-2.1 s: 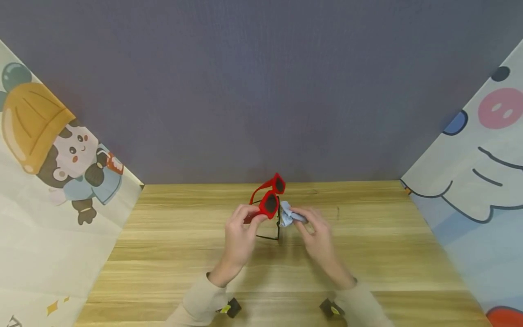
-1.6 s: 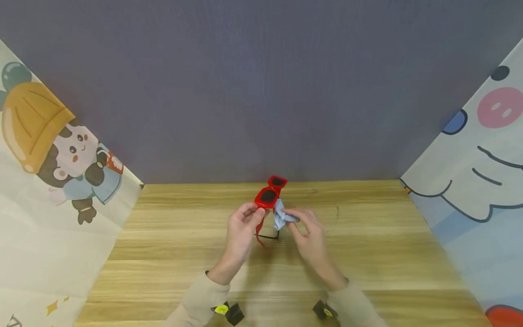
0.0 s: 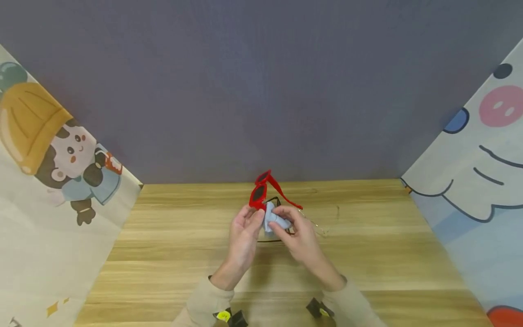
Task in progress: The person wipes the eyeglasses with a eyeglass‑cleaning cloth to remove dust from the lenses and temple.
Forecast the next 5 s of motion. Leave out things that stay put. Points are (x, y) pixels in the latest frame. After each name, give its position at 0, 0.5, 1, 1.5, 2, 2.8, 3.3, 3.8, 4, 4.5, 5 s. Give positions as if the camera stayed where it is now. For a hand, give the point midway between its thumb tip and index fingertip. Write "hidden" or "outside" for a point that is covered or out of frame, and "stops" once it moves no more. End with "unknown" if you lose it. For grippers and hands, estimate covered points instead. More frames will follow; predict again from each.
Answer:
red sunglasses: (261, 190) (254, 186) (251, 188) (258, 191) (244, 193) (247, 195) (249, 196) (244, 195) (246, 195) (252, 195) (247, 194)
light blue cleaning cloth: (274, 219) (277, 227) (280, 231) (274, 220) (274, 237) (267, 229) (270, 232) (276, 238) (274, 237) (272, 225) (273, 231)
left hand: (266, 210) (257, 207) (255, 206) (265, 212) (246, 214) (253, 218) (254, 217) (248, 214) (250, 215) (258, 213) (255, 212)
right hand: (273, 221) (274, 228) (277, 232) (272, 221) (271, 240) (262, 229) (267, 233) (274, 240) (271, 238) (268, 225) (269, 232)

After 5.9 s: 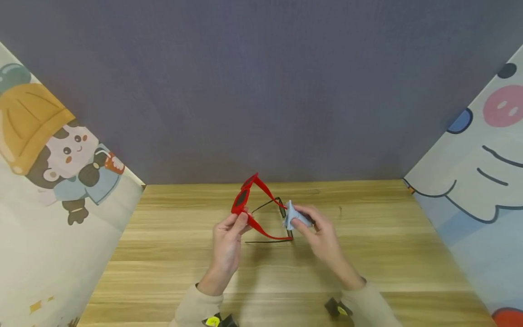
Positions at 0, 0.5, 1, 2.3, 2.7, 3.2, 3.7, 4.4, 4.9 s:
red sunglasses: (246, 194) (253, 205) (270, 216) (273, 220) (273, 226) (271, 232) (273, 231) (269, 225) (272, 230)
light blue cleaning cloth: (294, 216) (294, 209) (298, 204) (293, 220) (291, 226) (296, 218) (299, 218) (288, 232) (295, 216)
left hand: (250, 214) (254, 228) (269, 243) (271, 251) (269, 257) (265, 261) (267, 257) stops
right hand: (295, 218) (297, 206) (300, 198) (292, 220) (292, 225) (296, 217) (298, 217) (290, 231) (296, 217)

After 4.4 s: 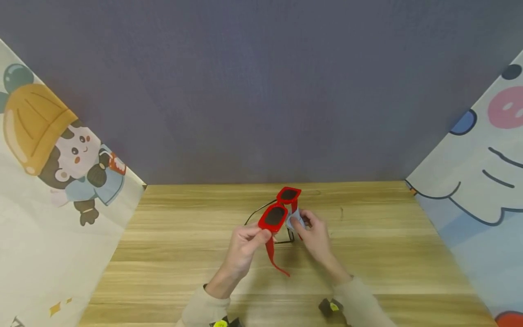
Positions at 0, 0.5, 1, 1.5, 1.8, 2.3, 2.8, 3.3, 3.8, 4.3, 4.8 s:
red sunglasses: (279, 210) (282, 214) (279, 215) (275, 210) (278, 214) (280, 215) (266, 212) (246, 208) (226, 213) (217, 220) (218, 224)
light blue cleaning cloth: (294, 220) (300, 203) (300, 206) (293, 223) (294, 216) (299, 212) (306, 215) (310, 219) (313, 221) stops
left hand: (275, 239) (276, 240) (275, 240) (270, 237) (274, 240) (275, 241) (260, 237) (244, 241) (231, 241) (220, 247) (218, 249)
right hand: (296, 218) (301, 204) (299, 207) (292, 221) (295, 214) (301, 206) (307, 213) (313, 218) stops

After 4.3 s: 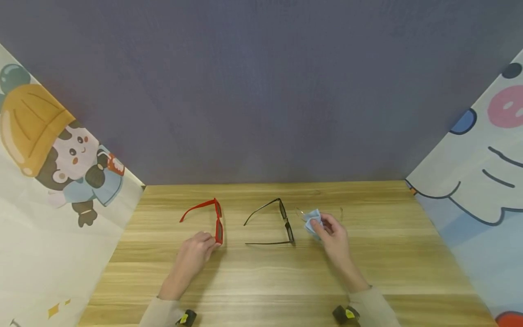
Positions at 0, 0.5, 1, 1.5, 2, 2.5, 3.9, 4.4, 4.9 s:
left hand: (219, 248) (218, 250) (220, 254) (221, 254) (232, 239) (263, 241) (292, 247) (296, 245) (297, 244)

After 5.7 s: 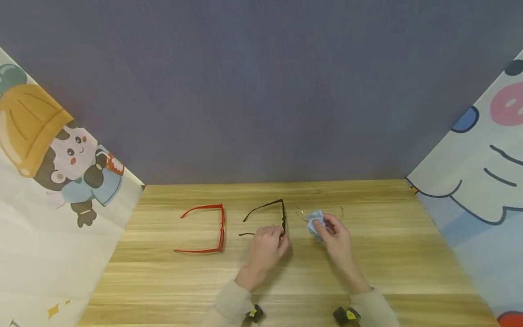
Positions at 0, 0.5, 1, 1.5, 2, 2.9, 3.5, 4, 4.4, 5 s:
light blue cleaning cloth: (315, 223) (309, 222) (299, 219) (286, 219) (283, 224) (291, 213) (276, 222) (287, 212) (283, 217) (282, 217)
black sunglasses: (283, 219) (284, 216) (278, 213) (281, 210) (287, 210) stops
left hand: (287, 238) (283, 234) (271, 233) (274, 233) (278, 233) (274, 232) stops
right hand: (318, 221) (311, 220) (304, 219) (290, 219) (281, 224) (290, 215) (276, 229) (285, 214) (282, 222) (282, 221)

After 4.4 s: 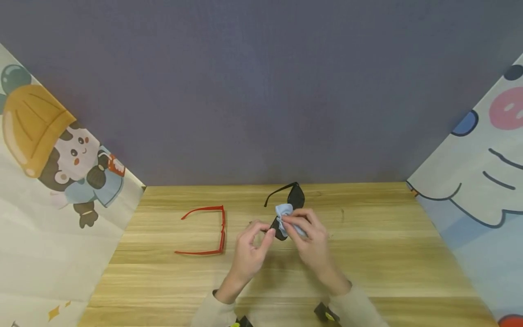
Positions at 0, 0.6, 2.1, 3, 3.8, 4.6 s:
light blue cleaning cloth: (287, 219) (285, 219) (300, 198) (303, 208) (312, 201) (301, 205)
black sunglasses: (288, 210) (289, 209) (295, 196) (293, 218) stops
left hand: (277, 234) (277, 233) (288, 217) (280, 239) stops
right hand: (285, 224) (285, 223) (299, 200) (303, 210) (314, 201) (302, 208)

